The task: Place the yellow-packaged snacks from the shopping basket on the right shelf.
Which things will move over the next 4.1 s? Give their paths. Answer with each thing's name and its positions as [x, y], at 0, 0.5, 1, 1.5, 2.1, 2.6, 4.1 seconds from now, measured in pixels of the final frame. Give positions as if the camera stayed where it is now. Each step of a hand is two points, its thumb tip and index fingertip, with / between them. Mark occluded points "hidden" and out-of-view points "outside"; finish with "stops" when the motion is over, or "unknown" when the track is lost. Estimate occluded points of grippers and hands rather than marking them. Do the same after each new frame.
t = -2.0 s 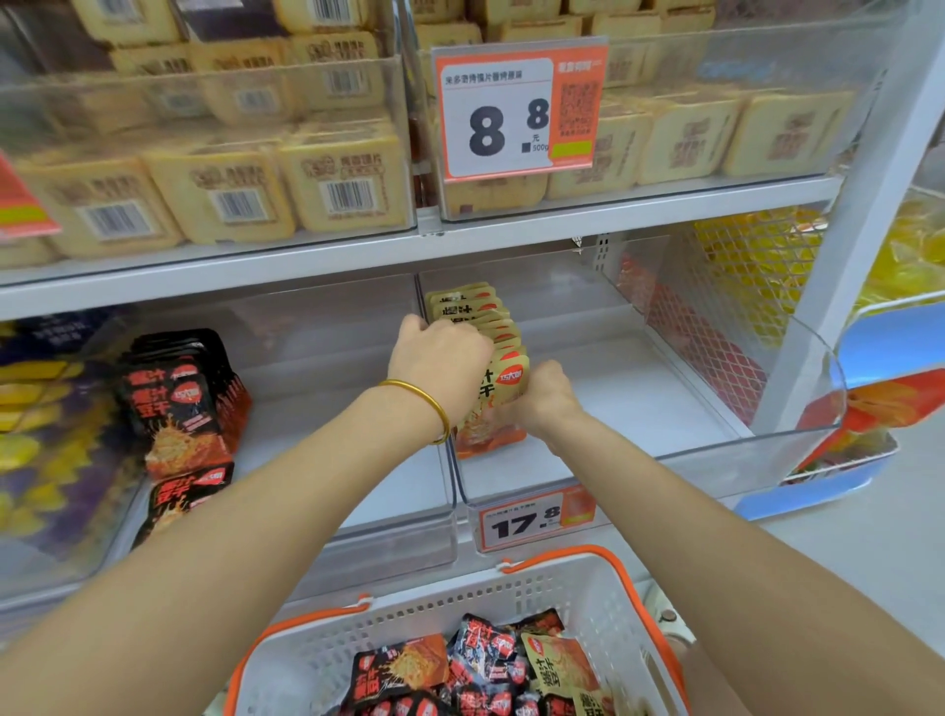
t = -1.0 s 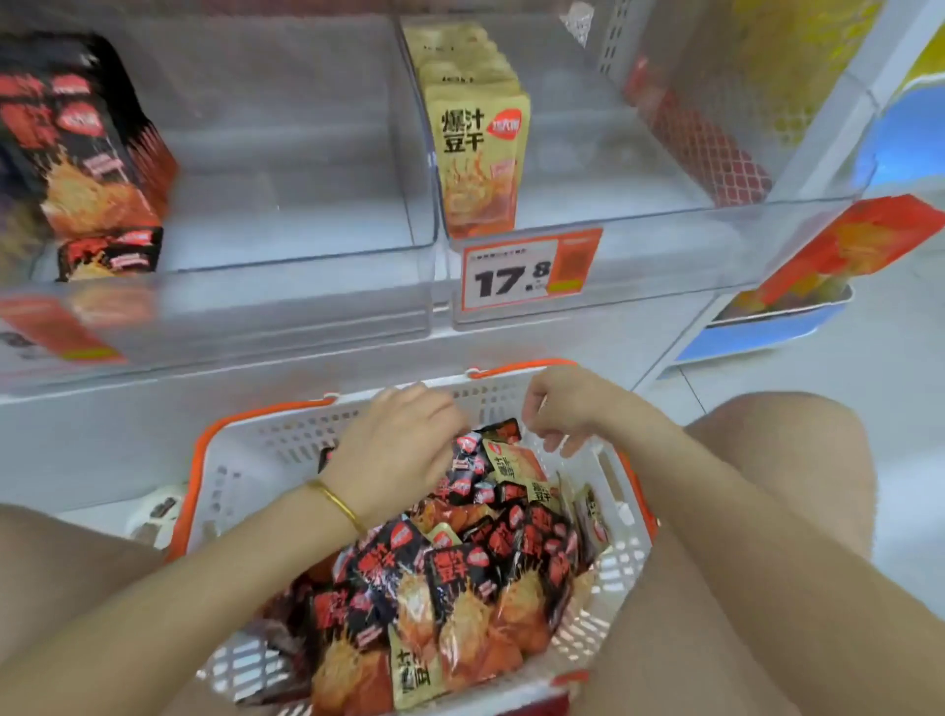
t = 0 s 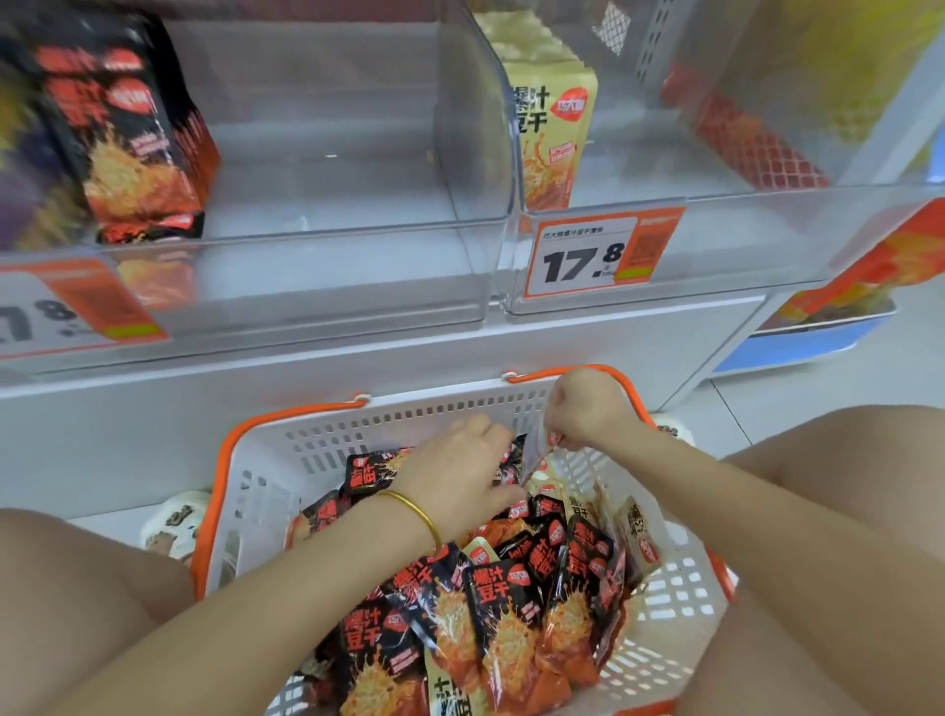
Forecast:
yellow dried tofu snack packet: [543, 465] [561, 388] [574, 126] [548, 148] [553, 130] stops
left hand: [524, 479]/[509, 434] [543, 378]/[554, 355] [518, 220]/[499, 136] [502, 244]/[507, 161] [511, 263]/[543, 211] [511, 442]/[532, 420] [568, 208]/[517, 90]
right hand: [560, 415]/[557, 428] [569, 380]/[557, 372] [568, 147]/[580, 132] [532, 177]/[553, 155] [636, 116]/[714, 67] [618, 479]/[598, 476] [615, 129]/[623, 98]

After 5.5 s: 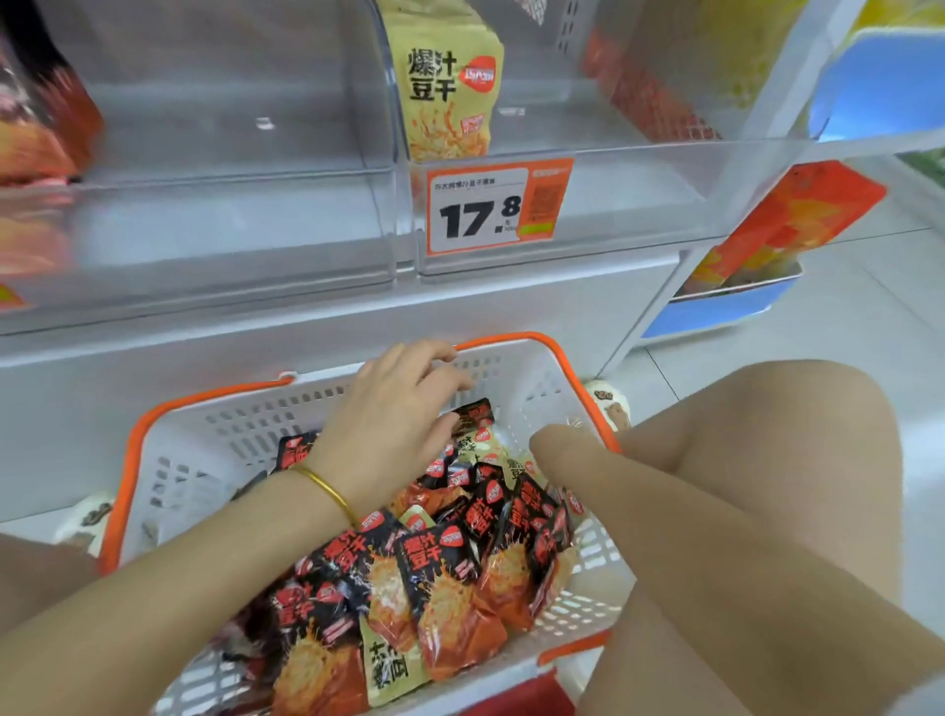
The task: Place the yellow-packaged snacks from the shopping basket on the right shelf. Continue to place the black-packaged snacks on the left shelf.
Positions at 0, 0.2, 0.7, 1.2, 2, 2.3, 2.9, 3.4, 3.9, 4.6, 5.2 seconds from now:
yellow dried tofu snack packet: hidden hidden [463, 374] outside [450, 123] [463, 107] stops
black and orange snack packet: hidden hidden hidden hidden hidden hidden hidden [394, 432] outside outside outside
black and orange snack packet: [29, 229] [29, 229] [29, 229] [29, 229] [29, 229] [29, 229] [29, 229] [29, 229] [29, 229] [4, 218] [12, 142]
left hand: [445, 427]/[456, 394] [443, 423]/[452, 393] [463, 383]/[459, 361] [454, 165]/[413, 96] [435, 196]/[396, 76] [427, 193]/[398, 84] [423, 405]/[434, 373] [393, 402]/[371, 387] outside outside outside
right hand: [553, 465]/[558, 461] [548, 455]/[543, 465] [481, 313]/[486, 357] outside [447, 139]/[478, 128] [469, 98]/[527, 49] [537, 480]/[530, 475] [383, 374]/[395, 360] outside [10, 231]/[45, 204] outside

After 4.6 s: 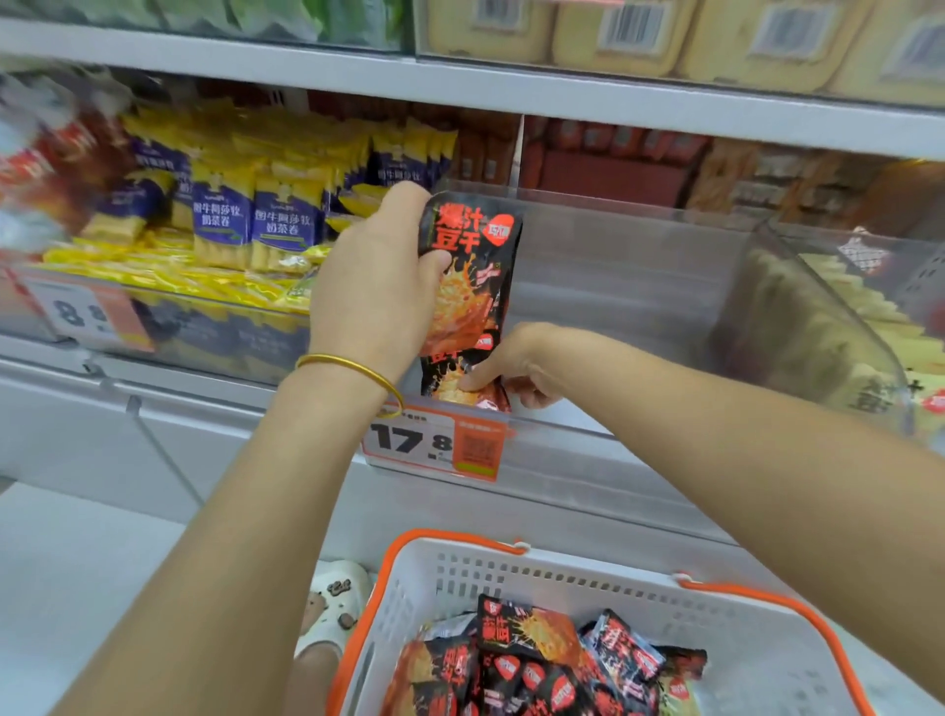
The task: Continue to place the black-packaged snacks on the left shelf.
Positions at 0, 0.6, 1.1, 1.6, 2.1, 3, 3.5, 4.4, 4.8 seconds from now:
black and orange snack packet: [465, 275] [486, 271] hidden hidden hidden hidden hidden hidden hidden
black and orange snack packet: [461, 381] [501, 342] [470, 296] [469, 292] [466, 296] [467, 290] [466, 287] [474, 301] [474, 301]
black and orange snack packet: hidden hidden hidden hidden hidden hidden hidden [571, 654] [610, 517]
left hand: [446, 246]/[429, 211] [459, 306]/[454, 265] [462, 333]/[459, 342] [466, 337]/[457, 344] [468, 337]/[462, 348] [469, 333]/[460, 352] [472, 295]/[479, 306] [550, 642]/[541, 601] [572, 421]/[569, 408]
right hand: [461, 391]/[487, 377] [482, 363]/[489, 336] [452, 321]/[497, 299] [444, 318]/[501, 305] [445, 327]/[483, 320] [445, 306]/[487, 313] [485, 305]/[531, 293] [580, 629]/[582, 623] [622, 516]/[624, 504]

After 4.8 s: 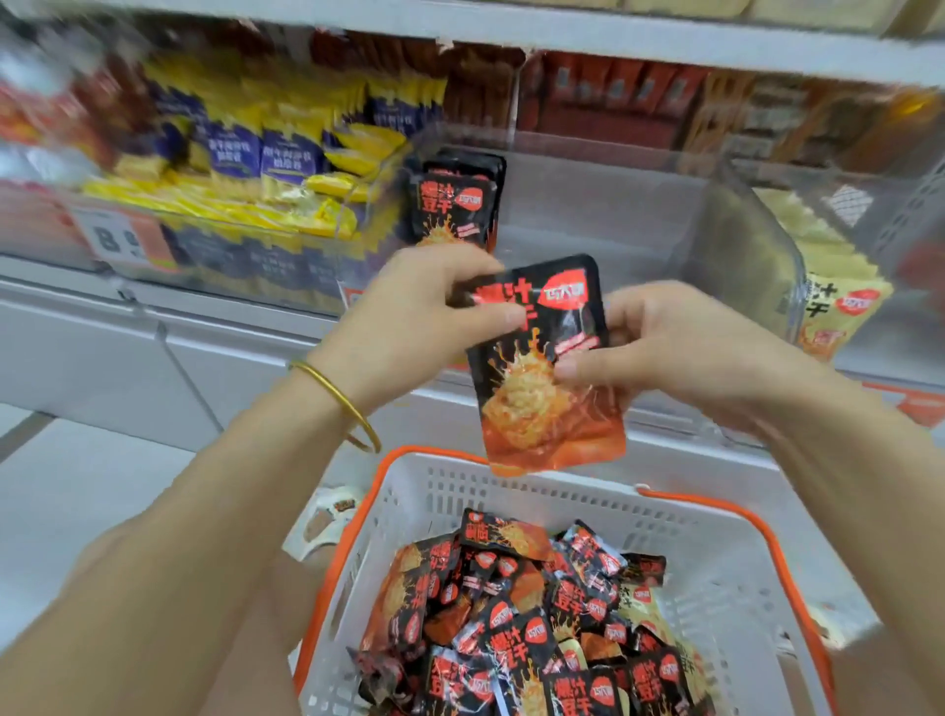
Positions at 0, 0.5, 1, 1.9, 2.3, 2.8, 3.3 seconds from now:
black and orange snack packet: [543, 366] [457, 234] [452, 226] [447, 300] [447, 300] [447, 300] [464, 307]
black and orange snack packet: [520, 661] [520, 661] [520, 661] [520, 661] [531, 646] [557, 409] [449, 252]
left hand: [513, 288]/[510, 276] [437, 250]/[426, 276] [436, 252]/[431, 277] [519, 435]/[506, 439] [530, 478]/[521, 473] [546, 367]/[543, 359] [426, 243]/[440, 237]
right hand: [551, 362]/[551, 349] [459, 255]/[476, 236] [449, 245]/[475, 245] [541, 494]/[546, 491] [540, 582]/[545, 583] [562, 436]/[562, 423] [451, 314]/[466, 314]

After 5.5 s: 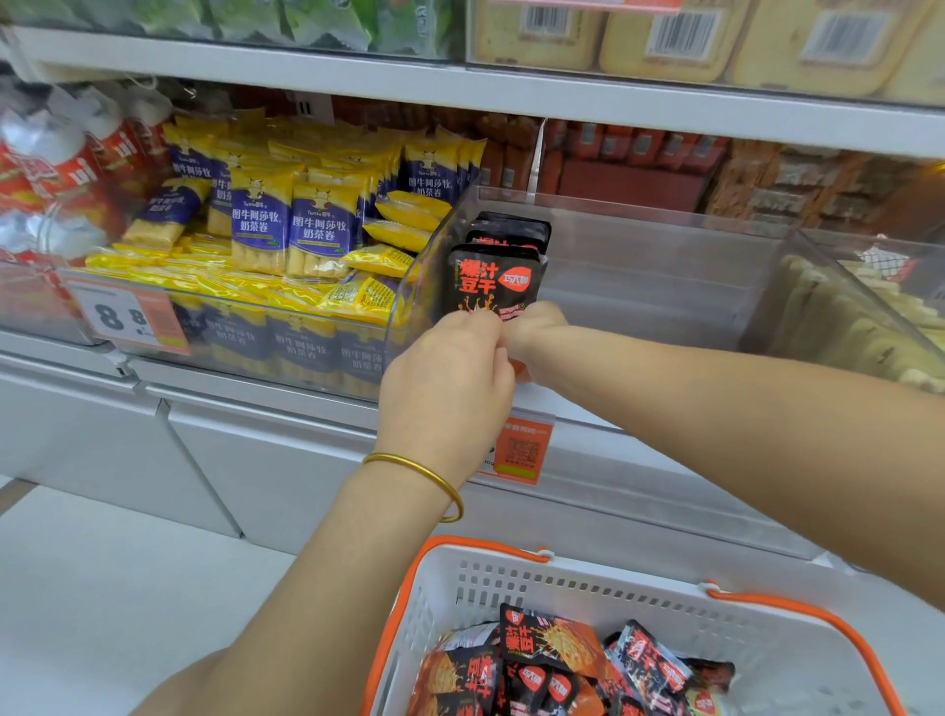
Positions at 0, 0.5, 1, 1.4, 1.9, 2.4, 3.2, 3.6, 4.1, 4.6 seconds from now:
black and orange snack packet: [495, 298] [497, 300] [493, 301] [494, 300] [495, 308] [501, 339] [498, 392] [498, 392] hidden hidden
black and orange snack packet: hidden hidden hidden hidden hidden hidden outside [638, 638] [548, 348] [509, 346]
left hand: [496, 337]/[498, 334] [495, 338]/[500, 340] [495, 339]/[502, 344] [495, 339]/[502, 344] [490, 337]/[502, 343] [480, 299]/[493, 302] [586, 625]/[577, 626] [642, 597]/[635, 586] [480, 301]/[497, 277] [465, 331]/[478, 318]
right hand: [469, 336]/[498, 338] [492, 359]/[510, 360] [504, 344]/[530, 328] [497, 353]/[514, 344] [502, 372]/[517, 375] [513, 341]/[543, 328] outside/[654, 715] [672, 606]/[684, 597] [552, 361]/[568, 356] [499, 384]/[519, 370]

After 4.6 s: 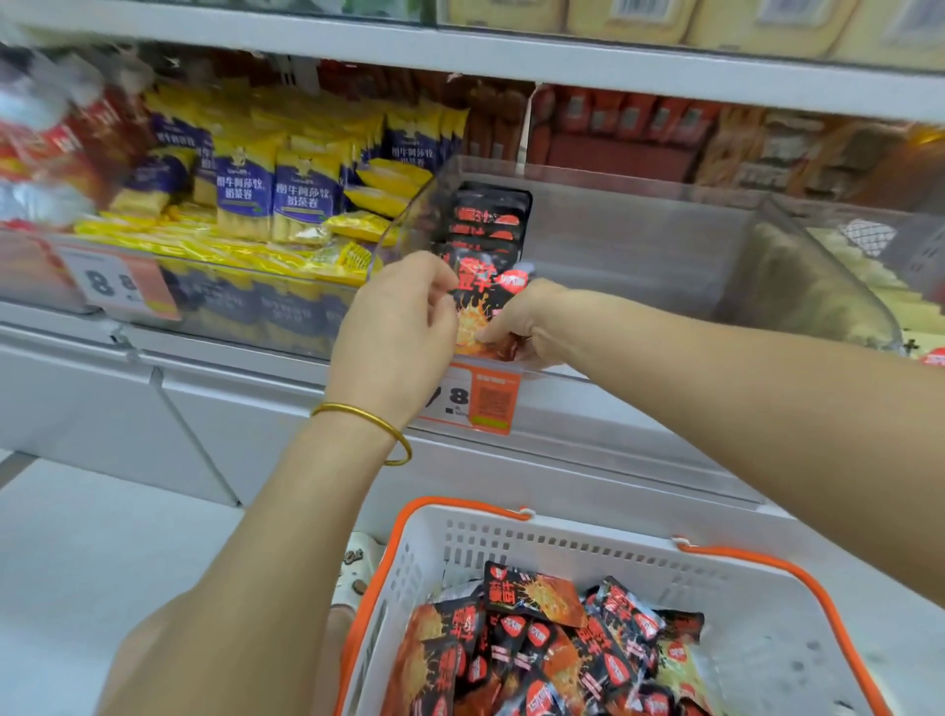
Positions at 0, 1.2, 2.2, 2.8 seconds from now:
black and orange snack packet: [487, 310] [473, 274] [464, 320] [464, 320]
left hand: [440, 289]/[453, 278] [441, 294]/[454, 289] [582, 492]/[564, 508] [551, 613]/[538, 590]
right hand: [478, 346]/[496, 332] [460, 343]/[487, 328] [602, 450]/[628, 455] [562, 667]/[577, 668]

